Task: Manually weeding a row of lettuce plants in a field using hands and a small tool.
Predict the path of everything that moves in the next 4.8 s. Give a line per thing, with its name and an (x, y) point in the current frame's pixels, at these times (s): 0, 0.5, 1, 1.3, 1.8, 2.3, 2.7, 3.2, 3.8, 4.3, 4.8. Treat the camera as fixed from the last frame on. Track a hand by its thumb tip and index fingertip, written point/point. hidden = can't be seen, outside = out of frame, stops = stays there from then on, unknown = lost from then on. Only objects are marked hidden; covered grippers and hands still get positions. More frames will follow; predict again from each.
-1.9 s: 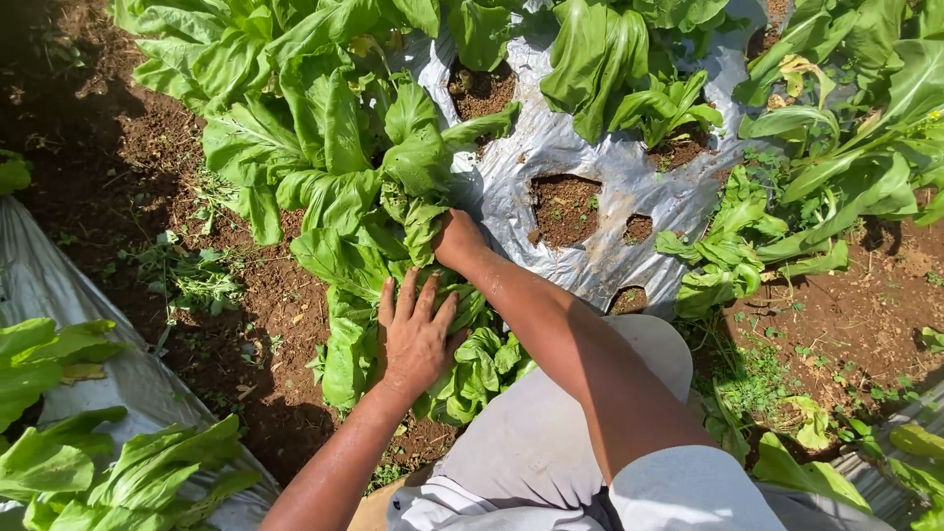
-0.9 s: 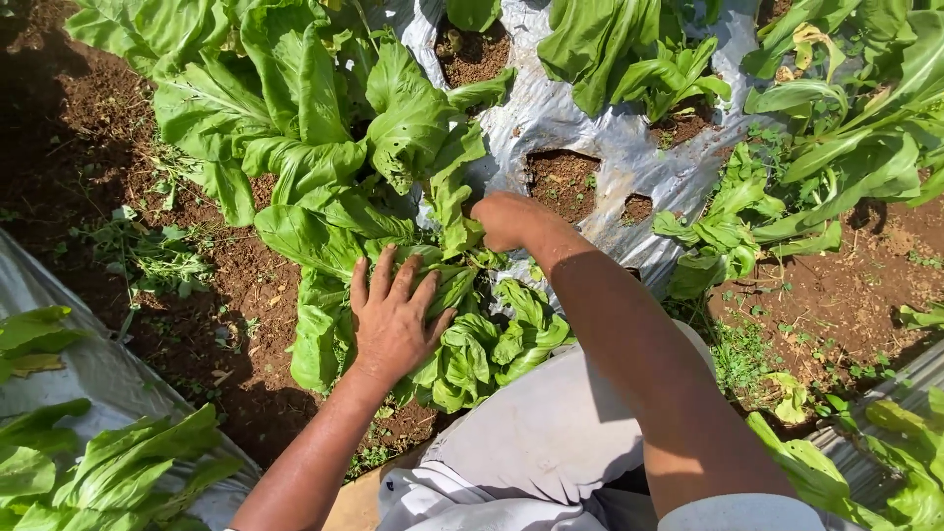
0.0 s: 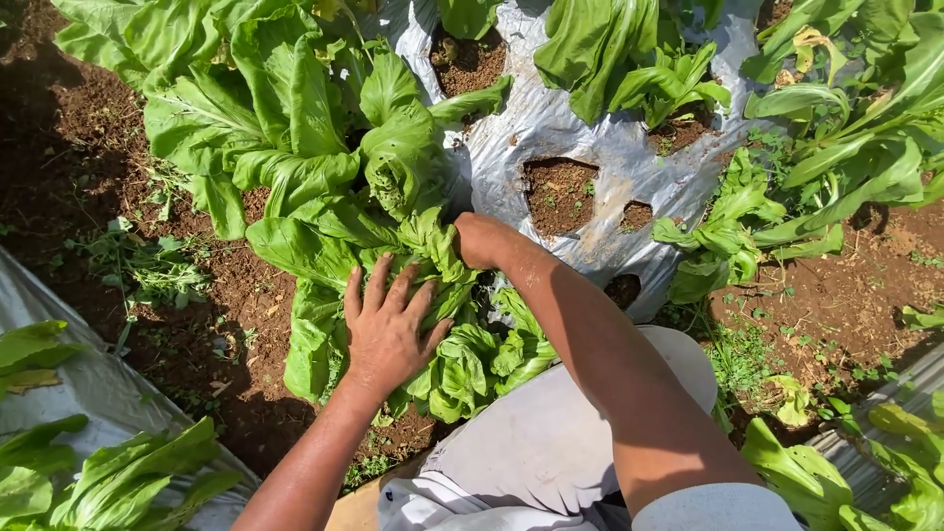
wilted lettuce bunch: (431, 239) (668, 142) (773, 350) (754, 370) stops
blue-green long-stemmed weed: hidden hidden hidden hidden hidden (851, 193) (833, 167) (803, 161) outside outside outside
leafy plant with yellow flower: (863, 133) (863, 133) (863, 133) (863, 133) (879, 134) (862, 62) (873, 58) (859, 57) (886, 53) stops
drooping lettuce plant: (327, 277) (346, 261) (445, 256) (445, 256) hidden hidden hidden hidden hidden hidden hidden
left hand: (450, 319)/(434, 285) (470, 302)/(458, 260) (611, 379)/(604, 351) (683, 318)/(683, 297) (789, 260)/(789, 258) (823, 159)/(833, 138) (812, 140)/(836, 134) (815, 129)/(839, 129) (836, 132)/(849, 123) (832, 132)/(848, 124) (843, 131)/(855, 121)
right hand: (457, 240)/(459, 256) (704, 219)/(698, 203) (810, 390)/(821, 365) (797, 337)/(800, 329) (742, 313)/(744, 324) (792, 229)/(819, 204) (778, 193)/(791, 173) (768, 199)/(767, 188) (902, 230)/(883, 234) (800, 183)/(827, 146) (778, 179)/(785, 169)

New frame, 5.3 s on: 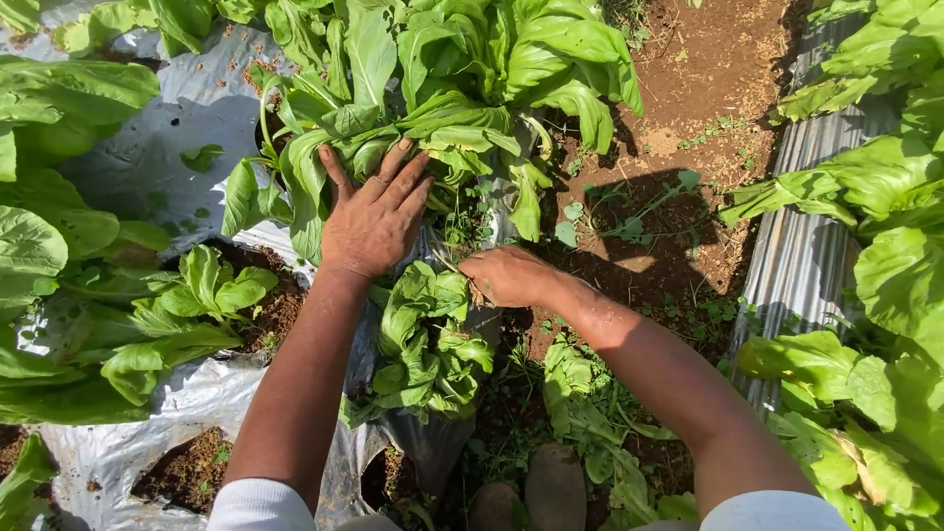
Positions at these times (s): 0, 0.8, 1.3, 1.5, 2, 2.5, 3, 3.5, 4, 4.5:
small-leaved weed clump: (465, 221) (472, 231) (569, 370) (560, 365) stops
leafy plant with yellow flower: (372, 121) (375, 121) (382, 116) (382, 118) (382, 117) (384, 115) (382, 121) (383, 124) (394, 126) (443, 111)
left hand: (425, 201)/(430, 179) (423, 210)/(452, 180) (419, 194)/(443, 168) (420, 198)/(447, 173) (417, 200)/(431, 175) (410, 198)/(420, 182) (412, 202)/(423, 190) (414, 203)/(430, 187) (390, 193)/(416, 179) (382, 193)/(398, 169)
right hand: (482, 273)/(469, 274) (487, 250)/(473, 239) (538, 365)/(533, 330) (467, 266)/(480, 256) (457, 229)/(467, 233) (469, 224)/(449, 203) (466, 216)/(457, 206) (467, 216)/(465, 224) (562, 285)/(553, 280) (437, 228)/(449, 230)

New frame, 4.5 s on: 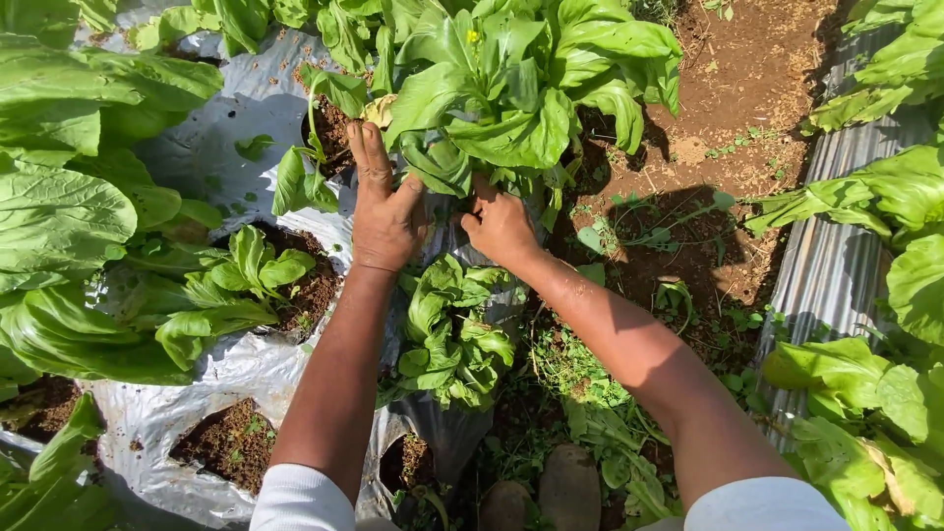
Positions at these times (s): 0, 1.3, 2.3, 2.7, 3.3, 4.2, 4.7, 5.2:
leafy plant with yellow flower: (479, 103) (480, 141) (478, 161) (469, 133) (482, 137) (475, 128) stops
left hand: (419, 178)/(436, 154) (425, 191)/(421, 178) (543, 329)/(549, 306) (447, 205)/(444, 183) (475, 218)/(471, 189) (539, 441)/(545, 440) (382, 485)/(417, 483) unknown
right hand: (466, 219)/(477, 222) (550, 241)/(574, 209) (530, 311)/(543, 306) (541, 287)/(546, 285) (540, 314)/(540, 306) (558, 398)/(527, 370) (592, 370)/(595, 343) (568, 331)/(583, 312)

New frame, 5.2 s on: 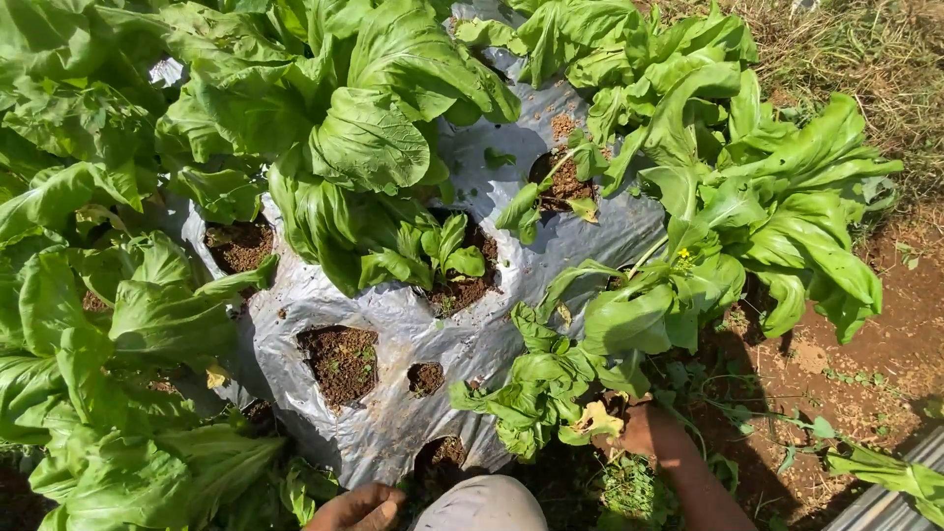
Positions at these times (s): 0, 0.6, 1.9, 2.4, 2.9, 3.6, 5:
large broad-leaved lettuce plant: (354, 125) (338, 68) (311, 39) (303, 36) (299, 29) (290, 27) (300, 25)
handful of weeds and yellowed leaves: hidden hidden (406, 188) (393, 188) hidden hidden (428, 169)
right hand: (614, 448)/(636, 441) (549, 390)/(534, 376) (433, 159)/(424, 148) (398, 189)/(402, 171) (431, 178)/(431, 162) (319, 201)/(348, 200) (452, 180)/(465, 173)

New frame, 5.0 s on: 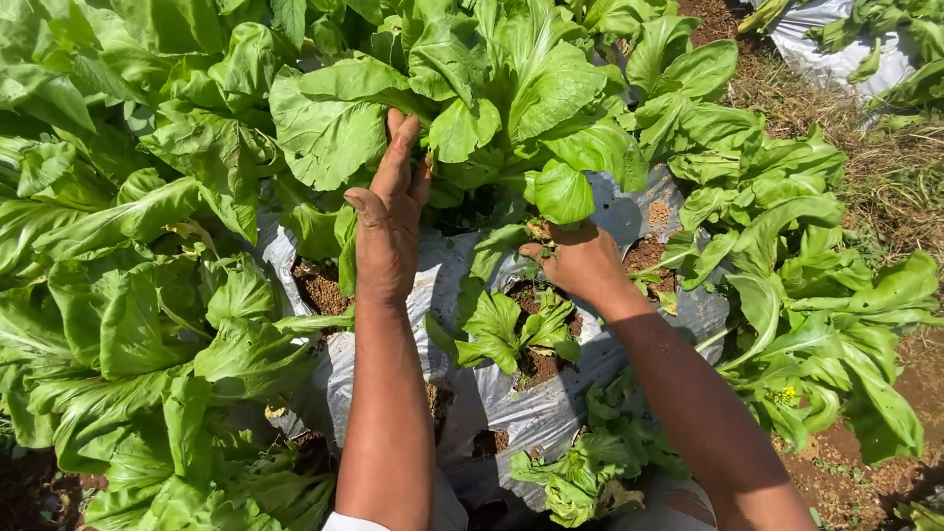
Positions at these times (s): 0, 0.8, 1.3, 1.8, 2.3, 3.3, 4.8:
large broad-leaved lettuce plant: (479, 111) (484, 114) (406, 129) (410, 123) (408, 121) (405, 112) (410, 113)
handful of weeds and yellowed leaves: (524, 233) (516, 235) (499, 155) (512, 161) (512, 152) (486, 144) (586, 130)
left hand: (346, 195)/(409, 124) (388, 207)/(420, 132) (457, 196)/(427, 177) (394, 171)/(380, 180) (393, 174)/(410, 209) (373, 185)/(416, 254) (375, 194)/(397, 214)
right hand: (549, 252)/(559, 244) (514, 223)/(494, 190) (442, 235)/(429, 228) (488, 190)/(487, 204) (478, 164)/(475, 175) (466, 163)/(466, 168) (565, 156)/(573, 155)

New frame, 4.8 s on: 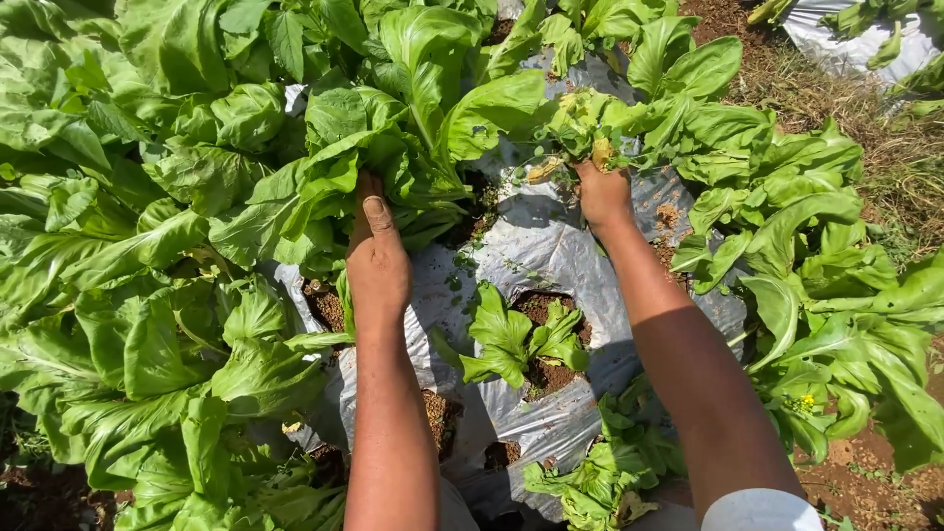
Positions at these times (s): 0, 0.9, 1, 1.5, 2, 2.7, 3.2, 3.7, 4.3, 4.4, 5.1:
large broad-leaved lettuce plant: (406, 133) (398, 133) (400, 134) (402, 133) (402, 126) (448, 174) (448, 174) (472, 164) (508, 116) stops
handful of weeds and yellowed leaves: (587, 136) (484, 202) (480, 207) (476, 210) (517, 216) (767, 305) (886, 509) hidden hidden hidden hidden
left hand: (372, 214)/(399, 230) (370, 212)/(418, 271) (368, 214)/(410, 260) (375, 220)/(402, 238) (388, 226)/(390, 191) (540, 270)/(554, 225) (488, 280)/(452, 292) (483, 271)/(473, 285) (436, 232)/(423, 218) (438, 234)/(401, 211) (439, 228)/(437, 230)
right hand: (567, 163)/(577, 161) (501, 203)/(495, 192) (505, 213)/(497, 190) (500, 214)/(487, 190) (542, 255)/(543, 240) (796, 328)/(801, 317) (845, 530)/(887, 527) (421, 409)/(407, 354) (504, 167)/(472, 144) (502, 170)/(464, 145) (492, 182)/(464, 161)

